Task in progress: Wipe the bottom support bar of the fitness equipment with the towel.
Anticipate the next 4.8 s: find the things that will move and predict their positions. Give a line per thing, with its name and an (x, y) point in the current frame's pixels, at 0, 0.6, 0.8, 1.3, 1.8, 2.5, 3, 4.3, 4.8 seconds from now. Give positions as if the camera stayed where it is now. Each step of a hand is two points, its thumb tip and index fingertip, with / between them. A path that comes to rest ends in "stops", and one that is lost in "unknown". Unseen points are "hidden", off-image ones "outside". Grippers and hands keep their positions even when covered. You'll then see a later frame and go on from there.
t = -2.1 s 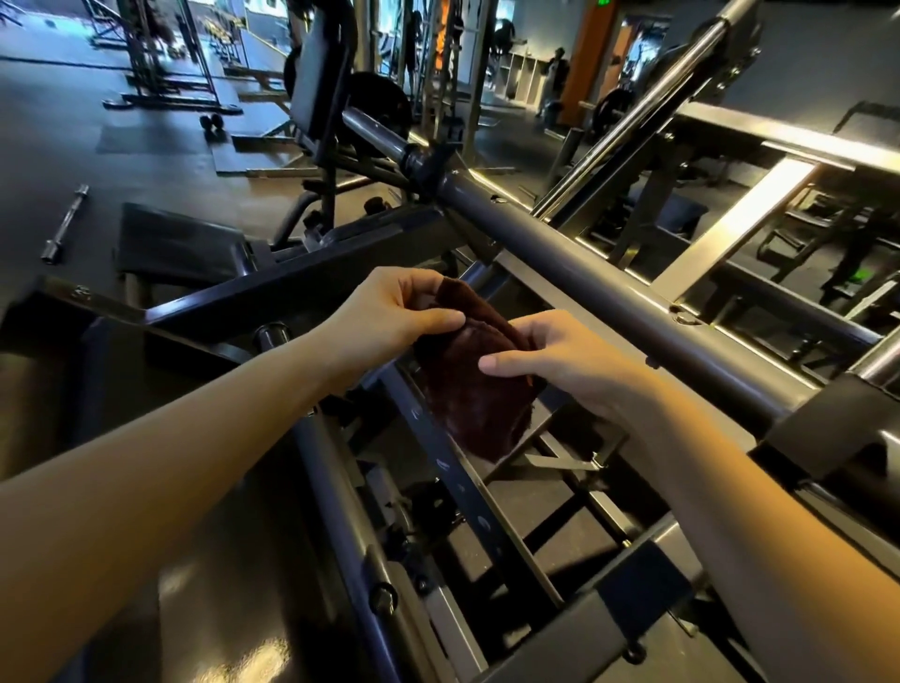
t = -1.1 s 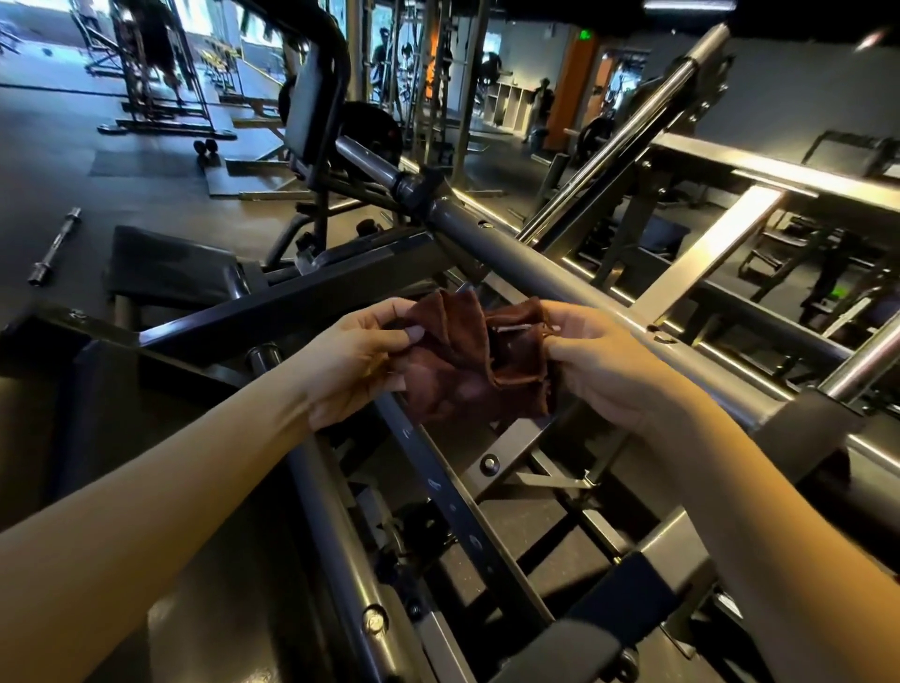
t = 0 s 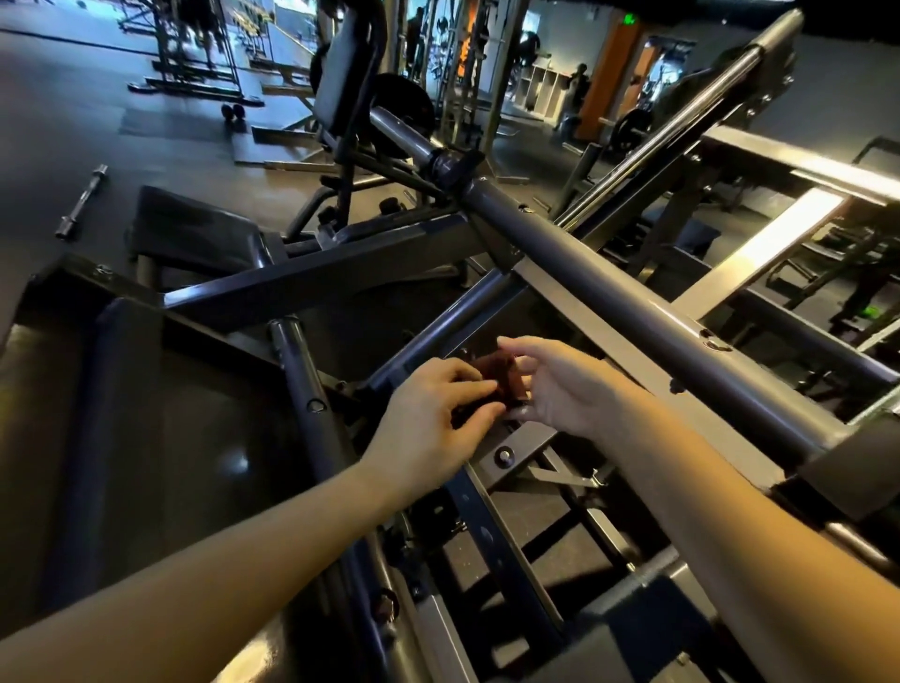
dark red towel: (495, 377) (430, 398) (449, 420) (451, 408) (464, 436) (439, 395) (469, 429) (476, 457) (480, 462)
left hand: (494, 409)/(500, 378) (417, 401)/(405, 404) (364, 427)/(330, 385) (363, 441)/(310, 399) (363, 445)/(312, 399) (364, 441)/(313, 397) (364, 441)/(313, 398) (372, 450)/(318, 407) (385, 489)/(343, 442)
right hand: (493, 353)/(487, 356) (433, 383)/(430, 369) (445, 405)/(432, 396) (451, 392)/(448, 382) (447, 426)/(448, 419) (423, 385)/(420, 375) (451, 426)/(447, 422) (460, 447)/(460, 442) (470, 455)/(465, 447)

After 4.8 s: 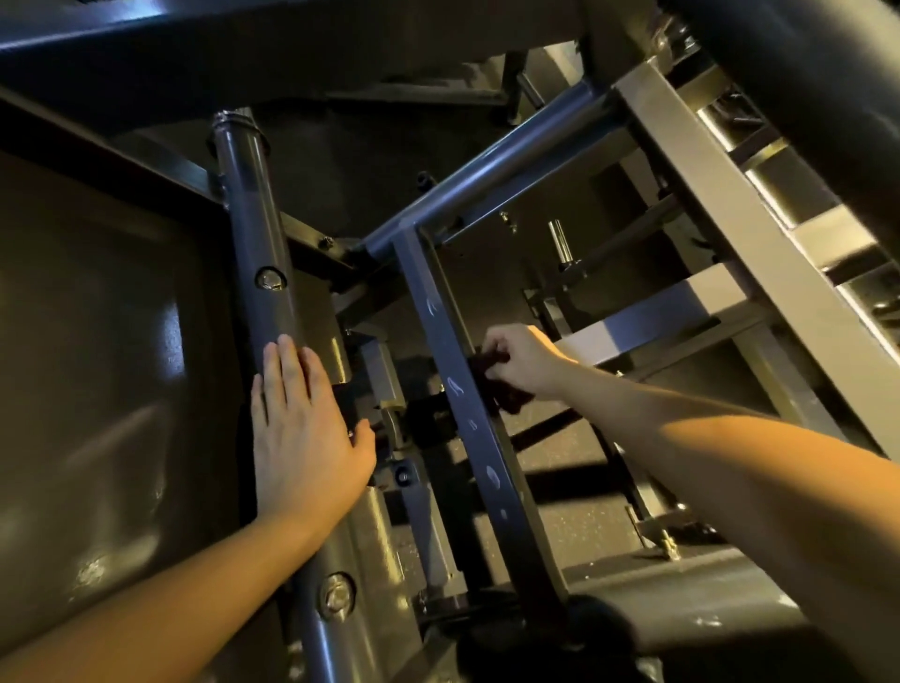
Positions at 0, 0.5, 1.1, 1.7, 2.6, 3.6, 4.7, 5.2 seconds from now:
dark red towel: (501, 386) (532, 442) (539, 471) (570, 545) (489, 378) (448, 370) (450, 429) (445, 377)
left hand: (361, 417)/(303, 344) (359, 413)/(301, 345) (359, 414)/(302, 346) (358, 414)/(303, 346) (511, 395)/(471, 368) (448, 367)/(449, 353) (456, 417)/(455, 410) (444, 366)/(444, 360)
right hand: (488, 373)/(483, 363) (515, 435)/(503, 423) (515, 453)/(511, 444) (538, 532)/(535, 518) (503, 321)/(498, 340) (477, 371)/(474, 379) (470, 359)/(481, 361) (465, 351)/(484, 354)

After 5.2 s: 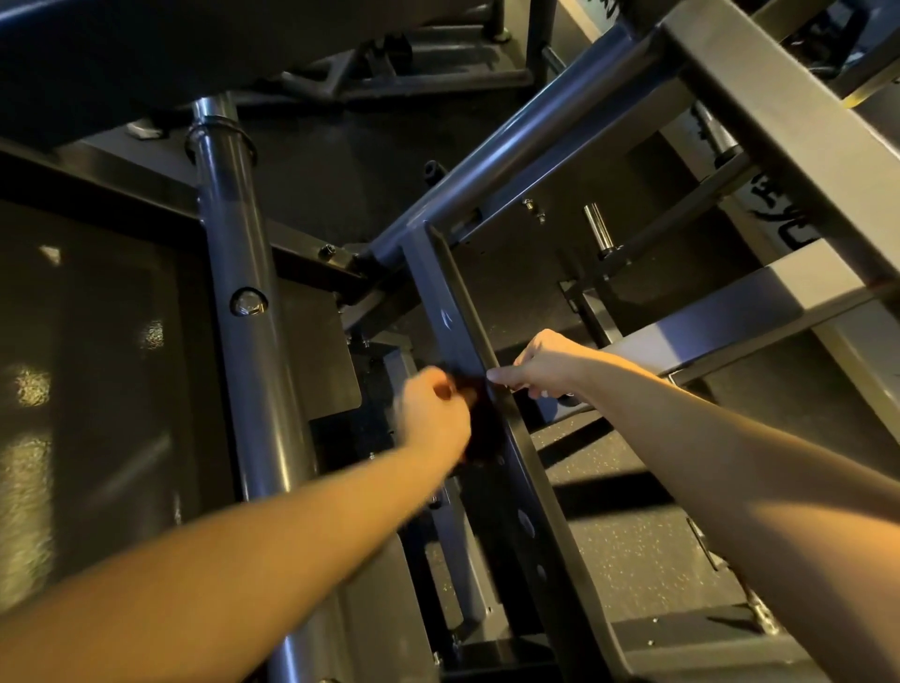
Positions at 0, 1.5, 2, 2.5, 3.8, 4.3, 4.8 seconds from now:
dark red towel: (464, 401) (420, 288) (423, 294) (432, 323) (514, 521) (487, 459) (495, 476)
left hand: (463, 389)/(462, 382) (420, 279)/(422, 271) (429, 296)/(429, 282) (429, 320)/(431, 313) (509, 513)/(519, 494) (490, 465)/(498, 459) (497, 481)/(500, 468)
right hand: (487, 370)/(511, 369) (488, 370)/(498, 385) (487, 371)/(499, 382) (488, 372)/(504, 379) stops

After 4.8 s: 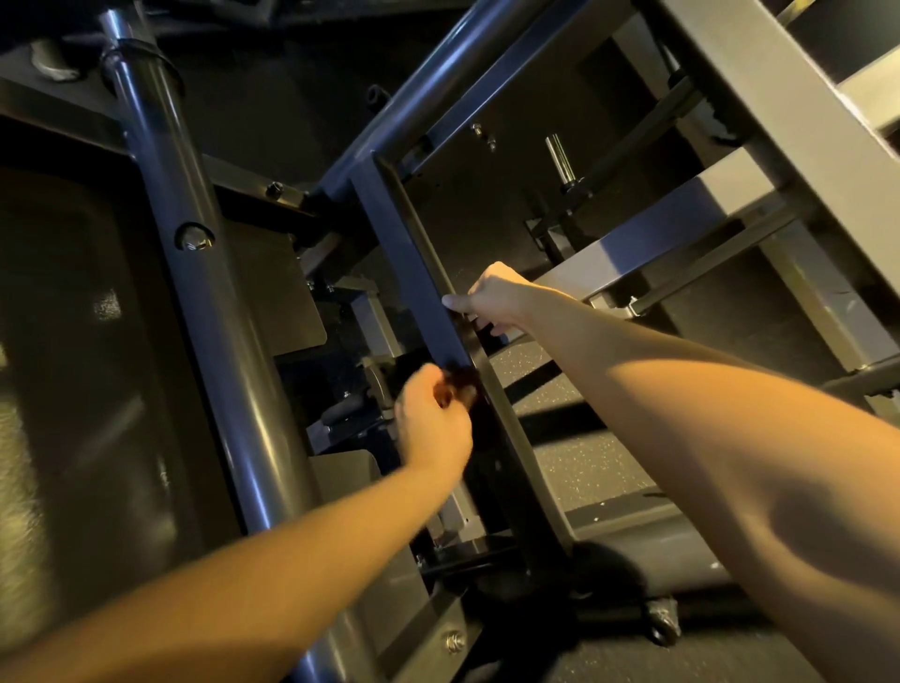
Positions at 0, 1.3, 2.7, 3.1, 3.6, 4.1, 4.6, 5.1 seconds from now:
dark red towel: (456, 391) (455, 373) hidden hidden outside outside (743, 598) (692, 618)
left hand: (458, 396)/(459, 384) (462, 379)/(464, 364) unknown

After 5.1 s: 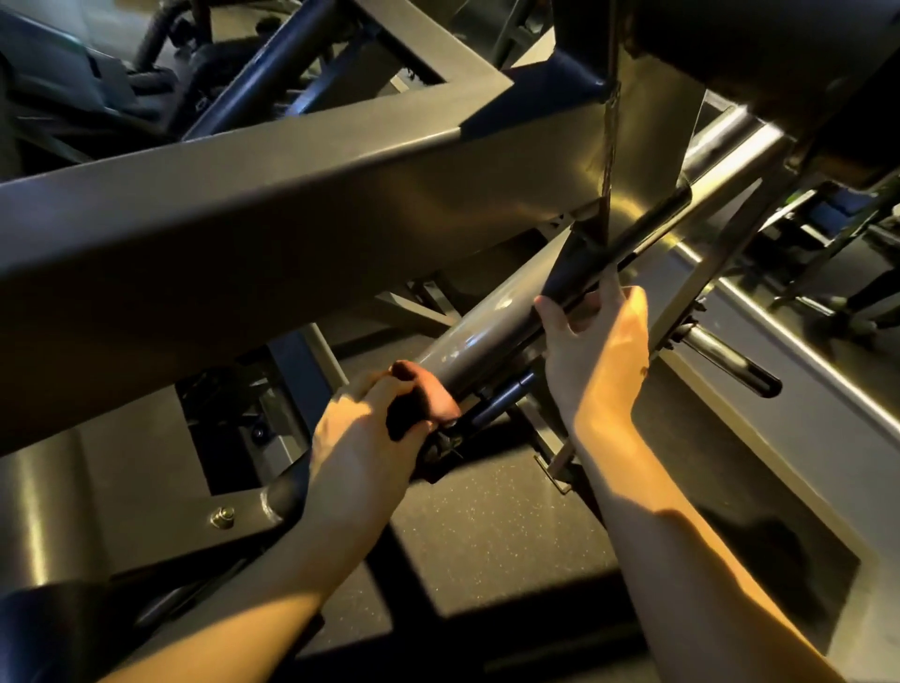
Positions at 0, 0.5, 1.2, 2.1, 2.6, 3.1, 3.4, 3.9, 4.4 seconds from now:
dark red towel: (425, 397) (438, 378) (456, 365) (500, 311) (410, 383) (376, 424) (352, 459) (369, 438) (367, 441)
left hand: (430, 418)/(423, 374) (442, 391)/(441, 356) (443, 391)/(453, 362) (486, 397)/(521, 346) (408, 397)/(425, 367) (373, 442)/(379, 403) (336, 480)/(336, 467) (367, 463)/(367, 429) (354, 453)/(360, 429)
right hand: (537, 291)/(599, 256) (535, 294)/(584, 261) (546, 298)/(566, 285) (596, 283)/(576, 288) (549, 322)/(563, 298) (474, 402)/(488, 355) (458, 416)/(466, 372) (446, 419)/(458, 374) (460, 423)/(483, 363)

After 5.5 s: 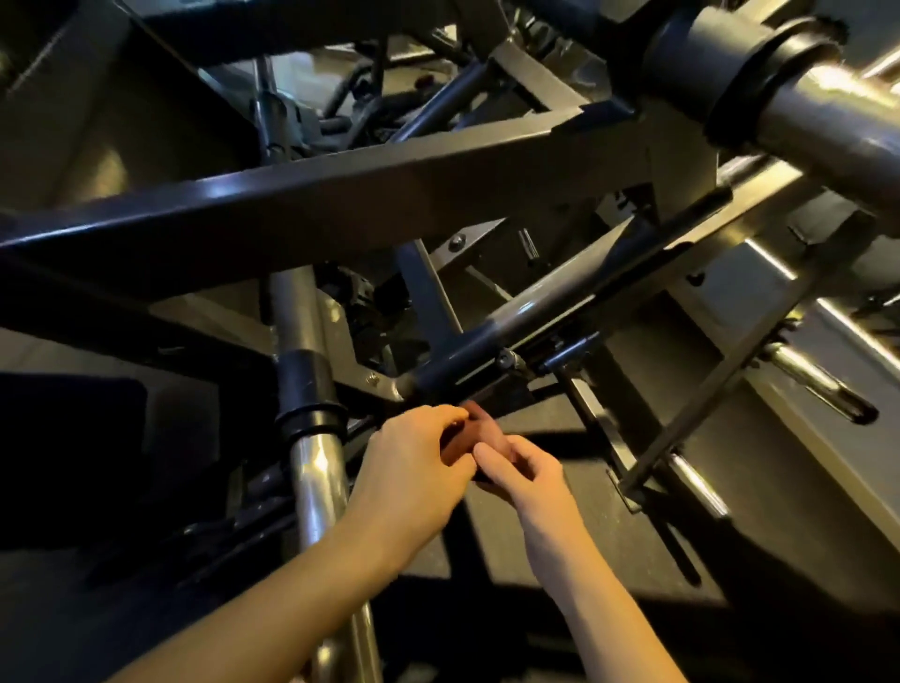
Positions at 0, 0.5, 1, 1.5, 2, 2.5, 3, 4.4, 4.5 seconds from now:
dark red towel: (475, 437) (492, 547) (544, 457) (522, 438) (502, 417) (525, 397) (558, 398) (450, 434) (475, 421)
left hand: (481, 444)/(484, 404) (504, 548)/(497, 510) (532, 450)/(511, 419) (498, 428)/(478, 410) (472, 397)/(472, 387) (466, 397)/(471, 387) (463, 399)/(467, 383) (427, 449)/(407, 432) (426, 455)/(406, 439)
right hand: (471, 439)/(464, 449) (514, 546)/(493, 521) (548, 461)/(553, 460) (529, 431)/(533, 421) (496, 427)/(500, 407) (521, 406)/(524, 391) (555, 400)/(557, 390) (447, 449)/(441, 440) (470, 429)/(470, 422)

